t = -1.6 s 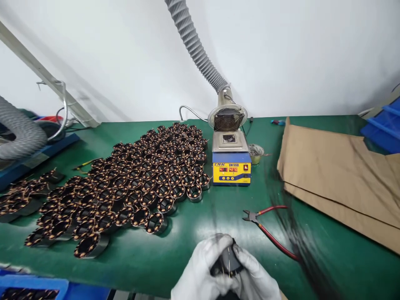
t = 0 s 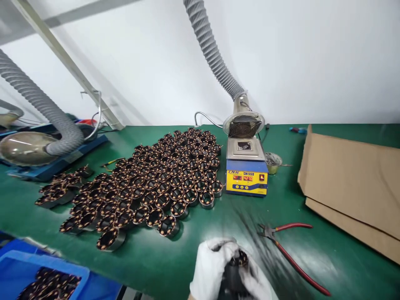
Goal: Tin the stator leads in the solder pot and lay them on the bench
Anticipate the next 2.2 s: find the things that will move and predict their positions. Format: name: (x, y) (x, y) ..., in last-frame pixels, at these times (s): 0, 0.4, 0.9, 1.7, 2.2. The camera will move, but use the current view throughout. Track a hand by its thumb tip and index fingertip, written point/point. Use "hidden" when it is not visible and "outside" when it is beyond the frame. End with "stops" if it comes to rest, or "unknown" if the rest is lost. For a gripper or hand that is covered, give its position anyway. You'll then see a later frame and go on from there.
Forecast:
left hand: (232, 242)/(233, 245) (237, 237)/(239, 233) (229, 242)/(227, 235) (226, 241)/(223, 230) (211, 229)/(214, 226)
right hand: (237, 270)/(231, 248) (223, 271)/(232, 261) (222, 268)/(231, 263) (225, 270)/(230, 262) (227, 268)/(232, 264)

